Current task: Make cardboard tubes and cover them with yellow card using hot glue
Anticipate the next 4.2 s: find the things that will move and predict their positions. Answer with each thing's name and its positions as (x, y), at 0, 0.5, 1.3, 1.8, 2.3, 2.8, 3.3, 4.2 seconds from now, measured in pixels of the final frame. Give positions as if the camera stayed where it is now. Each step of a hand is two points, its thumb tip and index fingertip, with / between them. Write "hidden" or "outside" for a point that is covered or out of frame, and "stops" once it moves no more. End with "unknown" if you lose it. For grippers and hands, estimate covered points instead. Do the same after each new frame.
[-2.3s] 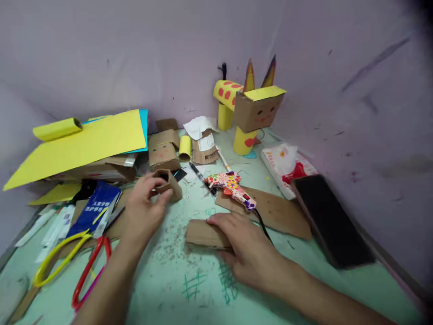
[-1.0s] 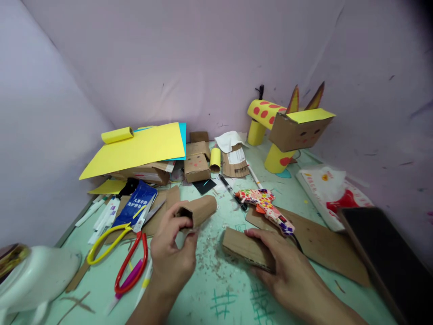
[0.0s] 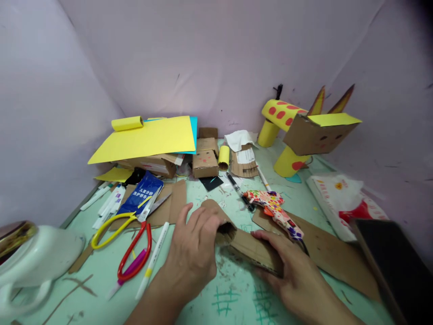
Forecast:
brown cardboard tube: (219, 221) (201, 208) (193, 225) stops
brown cardboard tube: (256, 252) (252, 249) (254, 272) (252, 294) (243, 258) (249, 252) (252, 251) (254, 250)
left hand: (205, 239)/(226, 219) (189, 226)/(200, 192) (238, 249)/(237, 230) (247, 255)/(237, 237) (249, 266)/(241, 240) (242, 262)/(252, 243) (238, 261)/(253, 244) (254, 248)/(259, 244)
right hand: (261, 265)/(252, 236) (262, 266)/(250, 235) (261, 256)/(253, 243) (258, 280)/(254, 260) (257, 257)/(271, 254) (256, 252)/(255, 233) (256, 260)/(264, 240) (252, 252)/(258, 252)

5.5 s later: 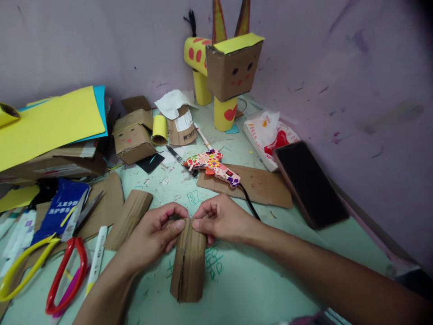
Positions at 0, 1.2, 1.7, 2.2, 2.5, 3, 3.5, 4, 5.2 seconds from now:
brown cardboard tube: (189, 259) (192, 269) (188, 217) (192, 213) (193, 214) (188, 208) (180, 217) stops
left hand: (191, 220)/(189, 223) (189, 220)/(193, 200) (185, 234)/(184, 213) (184, 230)/(186, 213) (183, 233)/(189, 215) (144, 216)/(148, 217) (169, 219)/(170, 235) (173, 225)/(173, 236) (176, 226)/(182, 225)
right hand: (193, 226)/(194, 230) (186, 226)/(196, 231) (198, 194)/(204, 203) (196, 198)/(202, 206) (186, 208)/(192, 215) (188, 204)/(197, 207) (180, 221)/(189, 218) (180, 229)/(183, 223) (180, 231)/(184, 225)

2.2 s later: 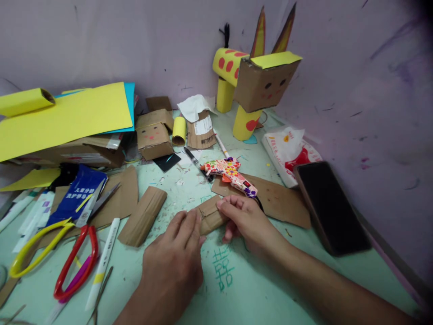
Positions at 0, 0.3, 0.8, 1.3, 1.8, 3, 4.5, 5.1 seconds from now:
brown cardboard tube: (206, 218) (207, 219) (204, 212) (197, 220) (202, 221) (202, 221) (192, 217) (193, 221)
left hand: (198, 234)/(199, 217) (197, 236)/(203, 219) (164, 214)/(164, 216) (188, 221)/(185, 237) (190, 227)/(188, 238) (196, 229)/(198, 229) (179, 213)/(165, 234) (177, 210)/(164, 224)
right hand: (212, 203)/(217, 212) (202, 212)/(206, 220) (207, 208)/(213, 212) (198, 224)/(205, 223) (199, 233)/(198, 226) (200, 235)/(200, 229) (209, 215)/(214, 223) (238, 185)/(231, 184)

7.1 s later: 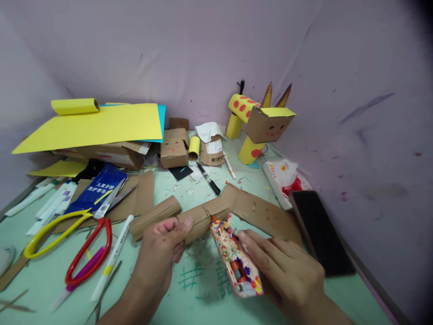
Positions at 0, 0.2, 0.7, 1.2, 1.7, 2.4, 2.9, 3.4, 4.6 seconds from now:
brown cardboard tube: (202, 218) (202, 217) (203, 218) (204, 221) (205, 221) (208, 223) (216, 232) stops
floral hot glue gun: (235, 255) (237, 257) (238, 254) (267, 217) (258, 184) (260, 189) stops
left hand: (197, 218)/(176, 241) (196, 218)/(174, 242) (200, 218)/(175, 241) (191, 213)/(180, 227) (195, 214)/(180, 229) (197, 215)/(178, 231) (211, 224)/(194, 240) (212, 230)/(192, 247) (202, 223)/(185, 239)
right hand: (258, 256)/(241, 233) (258, 254)/(250, 232) (262, 251)/(242, 223) (264, 234)/(267, 207) (256, 191)/(258, 189) (250, 206)/(255, 190) (228, 225)/(225, 205) (231, 233)/(231, 209) (220, 243)/(216, 220)

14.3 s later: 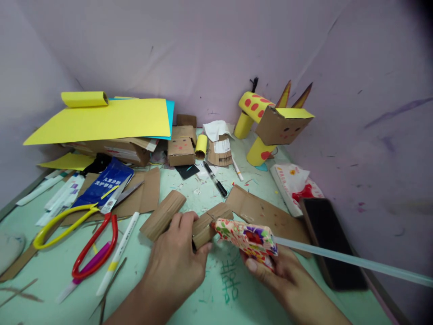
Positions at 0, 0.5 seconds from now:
floral hot glue gun: (248, 238) (256, 229)
translucent hot glue stick: (353, 260) (364, 252)
right hand: (242, 258)/(233, 258) (251, 247)/(239, 237)

